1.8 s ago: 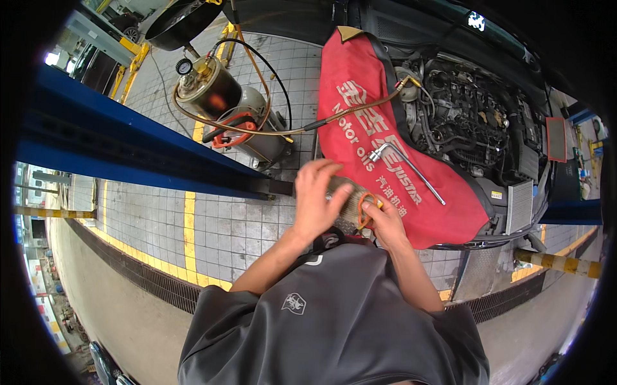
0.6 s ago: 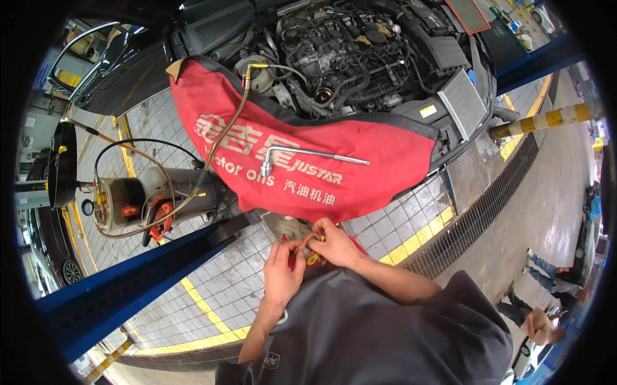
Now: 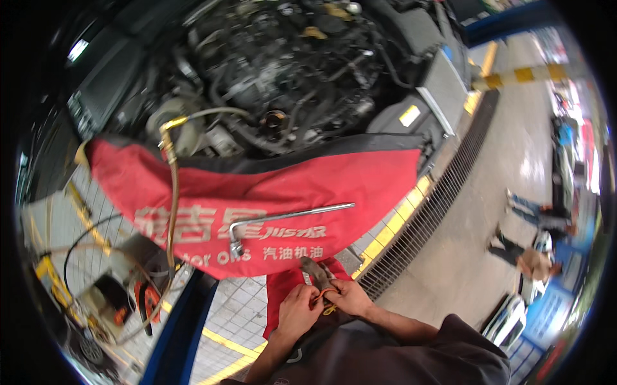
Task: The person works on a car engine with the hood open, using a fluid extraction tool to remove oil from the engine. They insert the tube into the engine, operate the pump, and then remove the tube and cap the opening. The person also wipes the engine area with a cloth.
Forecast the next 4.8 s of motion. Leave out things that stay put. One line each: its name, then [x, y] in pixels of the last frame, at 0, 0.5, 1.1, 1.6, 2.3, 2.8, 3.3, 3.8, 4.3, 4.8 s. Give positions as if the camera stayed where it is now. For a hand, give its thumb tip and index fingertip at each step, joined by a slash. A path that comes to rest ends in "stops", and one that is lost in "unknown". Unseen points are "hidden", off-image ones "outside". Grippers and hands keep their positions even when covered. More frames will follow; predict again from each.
left hand: [318, 300]/[312, 295] [327, 289]/[316, 285] [315, 274]/[316, 264] [348, 247]/[357, 230] [316, 231]/[339, 224] [250, 249]/[260, 240] [211, 236]/[237, 235] [231, 314]/[232, 306] [219, 300]/[222, 298] [223, 289]/[224, 287]
right hand: [323, 295]/[324, 293] [316, 286]/[317, 286] [333, 277]/[332, 272] [339, 278]/[339, 276] [319, 300]/[324, 291] [286, 318]/[286, 309] [250, 318]/[256, 307] [230, 320]/[240, 307] [241, 304]/[235, 288] [219, 259]/[236, 275]

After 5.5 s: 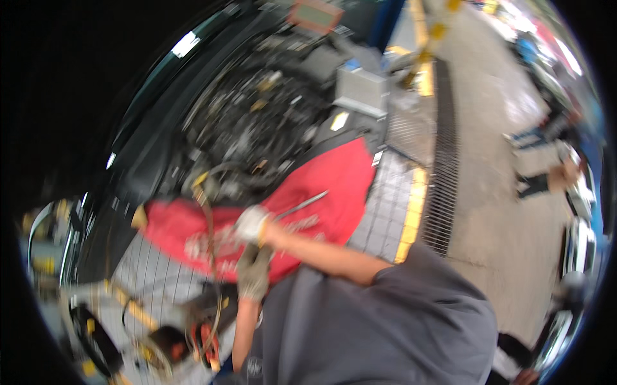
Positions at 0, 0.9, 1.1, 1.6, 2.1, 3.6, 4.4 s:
amber oil extraction hose with brass valve: [201, 194] [201, 194] [201, 194] [199, 187] [201, 173] [188, 160] [193, 169]
left hand: [266, 248]/[269, 253] [291, 260]/[291, 267] [269, 260]/[269, 258] [204, 185]/[192, 185] [202, 173]/[202, 169] [185, 163]/[181, 164] [198, 170]/[194, 172]
right hand: [246, 238]/[248, 234] [236, 237]/[227, 246] [244, 210]/[235, 218] [242, 198]/[239, 202] [224, 175]/[227, 168] [206, 172]/[208, 168] [229, 172]/[233, 173]

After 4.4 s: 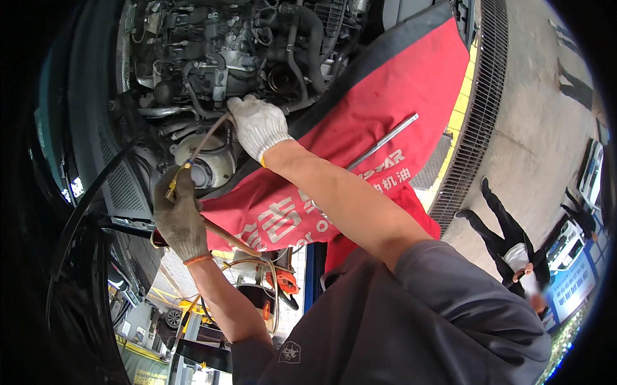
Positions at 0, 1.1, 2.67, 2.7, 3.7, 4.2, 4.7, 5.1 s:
amber oil extraction hose with brass valve: [178, 178] [180, 194] outside outside [222, 371] [232, 345] [235, 336] [230, 334]
left hand: [186, 171]/[182, 170] [183, 191]/[179, 186] outside/[210, 377] outside/[214, 377] [242, 365]/[242, 354] [253, 345]/[244, 334] [255, 338]/[245, 330] [256, 340]/[243, 328]
right hand: [233, 115]/[239, 111] [230, 107]/[221, 120] [265, 118]/[262, 110] [266, 118]/[262, 111] [334, 90]/[318, 82] [332, 95]/[323, 87] [334, 85]/[326, 75] [333, 84]/[323, 73]

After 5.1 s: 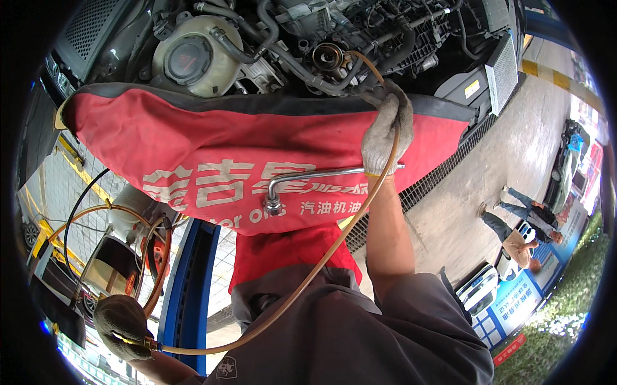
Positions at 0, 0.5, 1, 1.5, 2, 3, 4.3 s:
amber oil extraction hose with brass valve: [156, 346] [159, 347] [157, 350] [144, 351] [142, 348] [119, 337] [139, 342]
left hand: [132, 330]/[116, 305] [118, 319]/[105, 305] [125, 329]/[108, 310] [132, 353]/[107, 312] [123, 338]/[102, 302] [116, 334]/[102, 308] [132, 331]/[127, 321]
right hand: [393, 98]/[388, 84] [381, 89]/[384, 79] [370, 66]/[369, 60] [391, 74]/[387, 69] [377, 73]/[379, 67] [361, 55]/[368, 49] [361, 64]/[360, 58]

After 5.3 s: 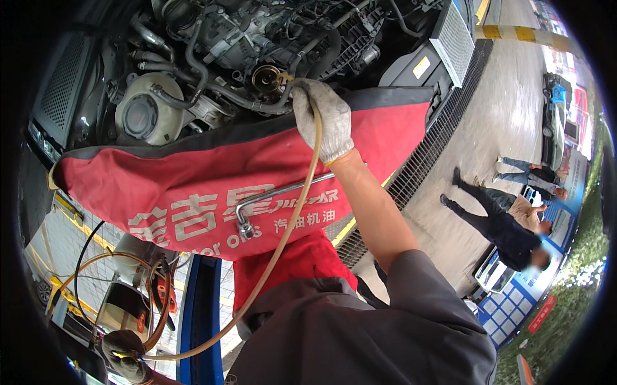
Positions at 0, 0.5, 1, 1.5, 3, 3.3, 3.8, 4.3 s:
amber oil extraction hose with brass valve: [143, 357] [143, 354] [141, 345] [134, 342] [138, 363] [142, 357] [148, 354] [154, 356]
left hand: [121, 353]/[118, 339] [115, 351]/[110, 331] [115, 344]/[105, 322] [106, 343]/[99, 318] [113, 362]/[106, 340] [119, 351]/[110, 335] [126, 355]/[114, 330] [140, 357]/[125, 342]
right hand: [300, 92]/[299, 85] [290, 93]/[290, 82] [284, 109]/[288, 97] [285, 108]/[287, 99] [290, 118]/[290, 106] [290, 102]/[290, 89] stops

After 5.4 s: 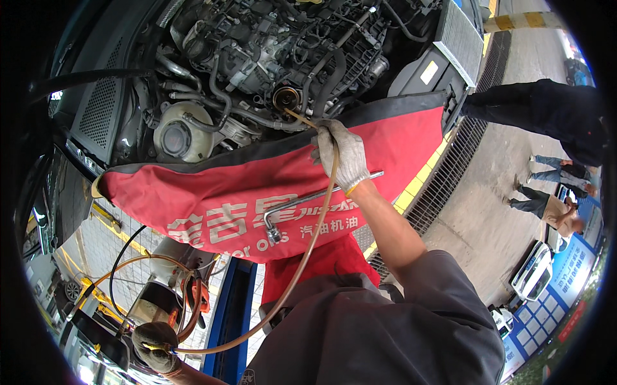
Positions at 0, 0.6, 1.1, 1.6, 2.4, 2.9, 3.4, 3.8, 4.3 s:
amber oil extraction hose with brass valve: [174, 350] [178, 350] [180, 346] [191, 337] [178, 340] [161, 342] [160, 338] [169, 336] [176, 340]
left hand: [158, 356]/[153, 334] [159, 351]/[153, 333] [165, 351]/[159, 334] [177, 340]/[172, 327] [156, 338]/[152, 326] [140, 341]/[137, 323] [138, 335]/[137, 319] [144, 337]/[140, 319] [155, 343]/[146, 322]
right hand: [322, 129]/[316, 124] [311, 127]/[306, 121] [300, 104]/[297, 98] [310, 114]/[309, 104] [304, 127]/[307, 122] [301, 135]/[304, 131] [304, 123]/[305, 117] [302, 120]/[302, 108] [303, 128]/[305, 117]

